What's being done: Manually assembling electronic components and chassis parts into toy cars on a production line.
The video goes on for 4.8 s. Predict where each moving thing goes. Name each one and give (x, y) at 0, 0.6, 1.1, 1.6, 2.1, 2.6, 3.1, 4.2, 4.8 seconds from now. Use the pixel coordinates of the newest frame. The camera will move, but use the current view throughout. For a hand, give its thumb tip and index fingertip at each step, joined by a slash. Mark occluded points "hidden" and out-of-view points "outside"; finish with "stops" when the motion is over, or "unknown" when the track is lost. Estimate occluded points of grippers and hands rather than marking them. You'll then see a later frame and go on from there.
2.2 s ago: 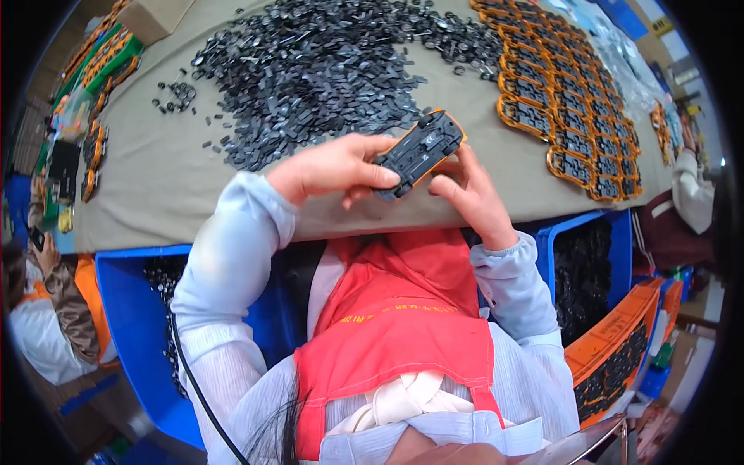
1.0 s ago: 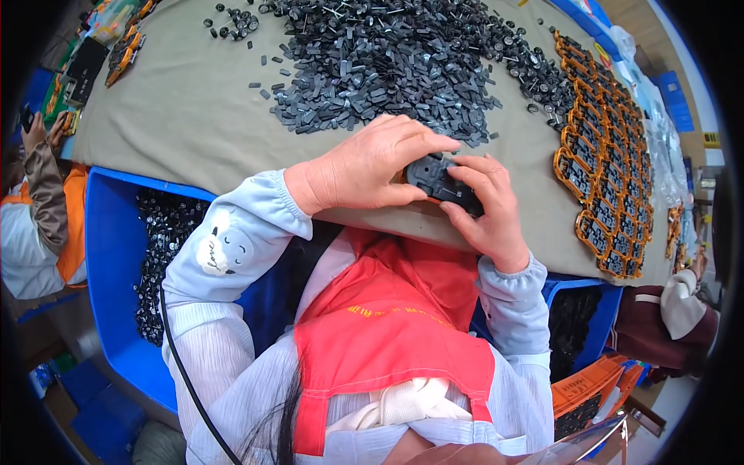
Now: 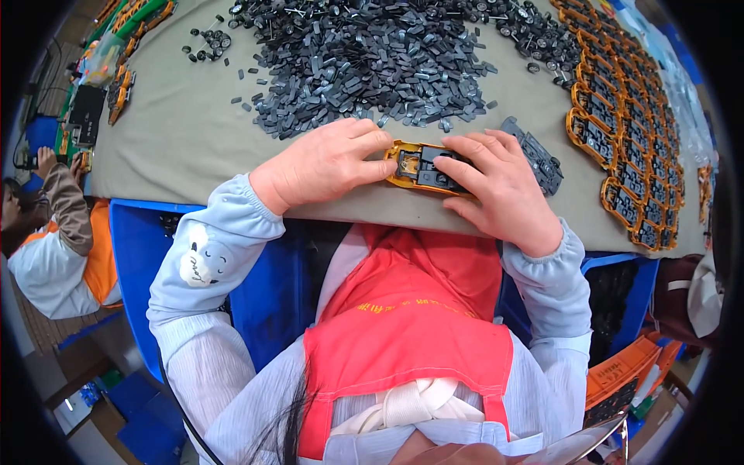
orange toy car body: (435, 170) (435, 185) (430, 183) (427, 183) (426, 182) (430, 181) (430, 185) (427, 181) (423, 172)
left hand: (377, 171)/(388, 165) (371, 210)/(371, 203) (372, 202)/(381, 194) (365, 198)/(375, 190) (353, 192)/(381, 179) (360, 196)/(387, 183) (374, 211)/(382, 199) (365, 199)/(374, 190) (353, 187)/(377, 177)
right hand: (462, 197)/(450, 159) (465, 208)/(441, 172) (465, 209)/(440, 173) (463, 209)/(439, 174) (459, 208)/(438, 173) (459, 206)/(437, 174) (458, 208)/(436, 176) (457, 206)/(436, 172) (455, 198)/(435, 166)

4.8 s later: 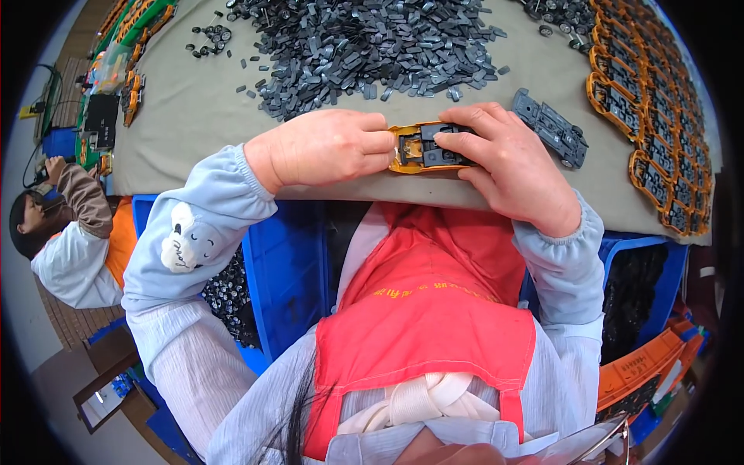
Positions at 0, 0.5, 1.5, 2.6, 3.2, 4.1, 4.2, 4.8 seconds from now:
orange toy car body: (437, 148) (437, 150) (451, 149) (446, 148) (454, 149) (452, 150) (446, 149) (447, 162)
black chassis plate: (550, 128) (550, 128) (554, 133) (576, 138) (580, 136) (451, 149) (445, 148) (446, 167)
axle with black wheels: hidden hidden (522, 150) (407, 144) (424, 150) hidden hidden hidden
left hand: (365, 166)/(389, 155) (357, 157)/(378, 143) (416, 170)/(430, 117) (405, 168)/(419, 111) (416, 173)/(425, 113) (420, 175)/(422, 121) (420, 174)/(424, 133) (417, 174)/(421, 142)
right hand: (473, 174)/(448, 140) (471, 177)/(448, 144) (564, 154)/(561, 115) (588, 173)/(591, 140) (591, 183)/(592, 141) (501, 178)/(467, 137) (487, 174)/(466, 131) (483, 161)/(478, 145)

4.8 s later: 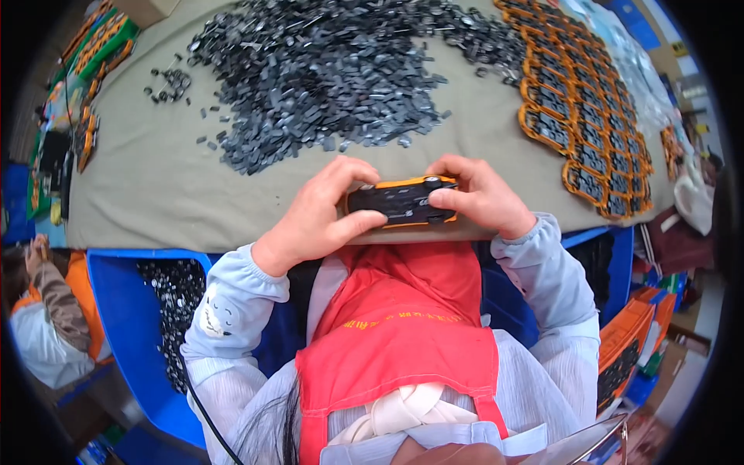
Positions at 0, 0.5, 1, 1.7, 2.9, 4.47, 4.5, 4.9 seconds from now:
orange toy car body: (401, 199) (456, 153) (614, 405) (571, 417) hidden hidden hidden hidden
black chassis plate: (401, 203) (452, 155) (614, 405) (571, 417) hidden hidden hidden hidden
orange toy car body: (544, 128) (544, 128) (544, 128) (544, 128) (477, 129) (446, 176) (444, 177) (430, 183)
left hand: (376, 213)/(379, 183) (430, 165)/(441, 135) (403, 124)/(411, 117) (390, 120)/(396, 119) (388, 148)/(390, 143) (366, 202)/(376, 192) (365, 203)/(375, 193) (395, 202)/(403, 194)
right hand: (433, 193)/(426, 180) (458, 185)/(446, 155) (616, 408)/(618, 406) (573, 421)/(569, 428) (485, 153)/(482, 117) (470, 195)/(456, 160) (469, 195)/(454, 160) (452, 199)/(437, 169)

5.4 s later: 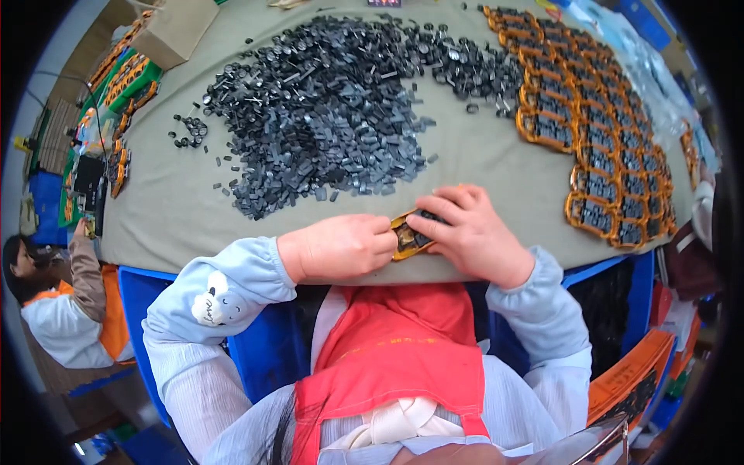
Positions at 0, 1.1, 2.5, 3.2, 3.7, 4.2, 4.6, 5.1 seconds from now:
orange toy car body: (418, 230) (448, 219) (431, 217) (407, 204) (388, 199) (425, 212) stops
black chassis plate: hidden hidden hidden hidden hidden (596, 253) (489, 229) (500, 241)
axle with black wheels: hidden (249, 90) (403, 234) (395, 223) (381, 217) (389, 222) (398, 226) hidden
axle with black wheels: hidden (444, 71) (456, 217) (430, 201) (407, 192) (441, 208) (451, 212) (451, 212)
left hand: (372, 259)/(377, 251) (258, 101)/(260, 91) (402, 247)/(412, 201) (380, 232)/(393, 196) (367, 228)/(385, 188) (399, 246)/(410, 220) (451, 258)/(467, 235) (413, 273)/(417, 239)
right hand: (437, 248)/(416, 221) (446, 76)/(442, 71) (466, 241)/(458, 206) (628, 262)/(627, 261) (588, 283)/(595, 285) (626, 268)/(622, 255) (533, 238)/(522, 210) (536, 248)/(496, 217)

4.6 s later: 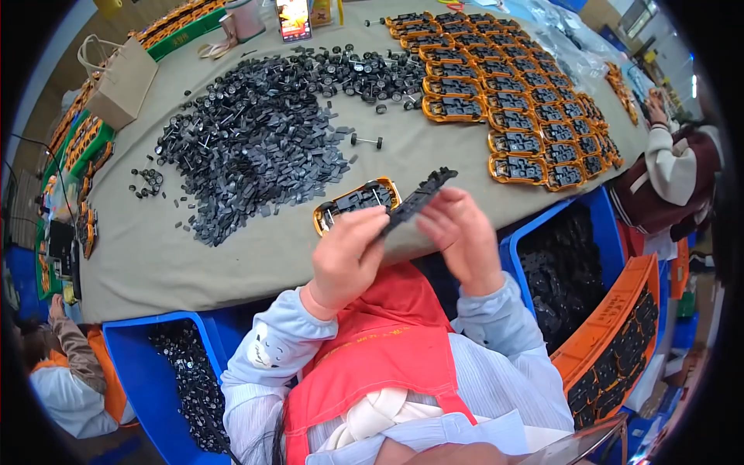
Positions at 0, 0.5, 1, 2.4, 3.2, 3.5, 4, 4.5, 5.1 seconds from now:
orange toy car body: (357, 206) (357, 206) (352, 211) (356, 211) (368, 210) (372, 218) (366, 203) (438, 228) (655, 360)
black chassis plate: (413, 203) (429, 214) (359, 207) (359, 209) (370, 211) (374, 220) (362, 204) (430, 225) (654, 358)
left hand: (385, 236)/(390, 210) (358, 260)/(347, 223) (340, 236)/(330, 185) (348, 239)/(333, 191) (361, 232)/(364, 211) (363, 228)/(362, 205) (366, 199)/(375, 187) (423, 235)/(438, 204) (366, 145)/(363, 143)
right hand: (457, 201)/(444, 183) (462, 209)/(421, 195) (386, 216)/(367, 196) (388, 220)/(369, 167) (393, 215)/(387, 184) (387, 216)/(385, 203) (398, 183)/(399, 170) (436, 248)/(450, 219) (651, 366)/(651, 358)

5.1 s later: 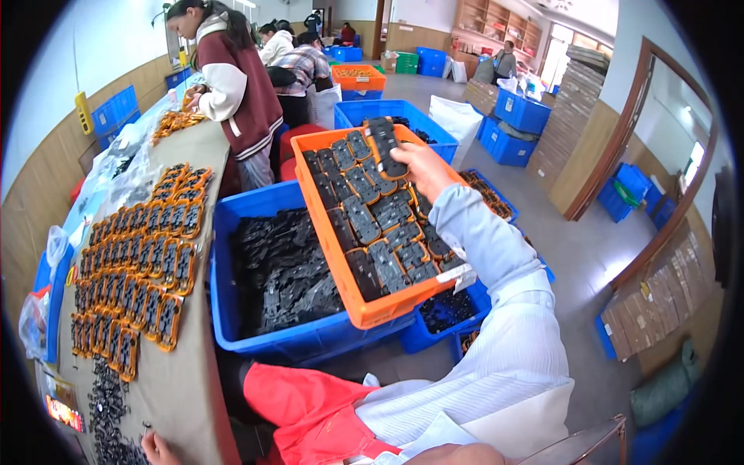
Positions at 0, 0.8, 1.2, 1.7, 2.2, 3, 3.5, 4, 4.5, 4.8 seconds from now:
orange toy car body: (386, 146) (403, 125) (397, 137) (398, 141) (385, 138) hidden hidden hidden hidden hidden
black chassis plate: (386, 146) (403, 125) (397, 137) (398, 141) (385, 138) hidden hidden hidden hidden hidden
orange toy car body: (169, 322) (169, 322) (169, 322) (169, 322) (169, 322) (171, 337) (159, 408) (161, 408) (164, 403) outside
left hand: (158, 427)/(159, 427) (154, 458)/(153, 458) (156, 452)/(154, 454) (157, 459)/(157, 460) (164, 460)/(163, 459) outside (170, 458)/(167, 457) (170, 450)/(169, 448) (175, 453)/(169, 443) outside
right hand: (393, 151)/(386, 149) (405, 128)/(410, 122) (402, 137)/(406, 139) (403, 140)/(407, 141) (382, 129)/(383, 126) (191, 333)/(172, 334) (175, 398)/(154, 400) (180, 398)/(155, 395) (188, 393)/(162, 393) (214, 444)/(192, 462)

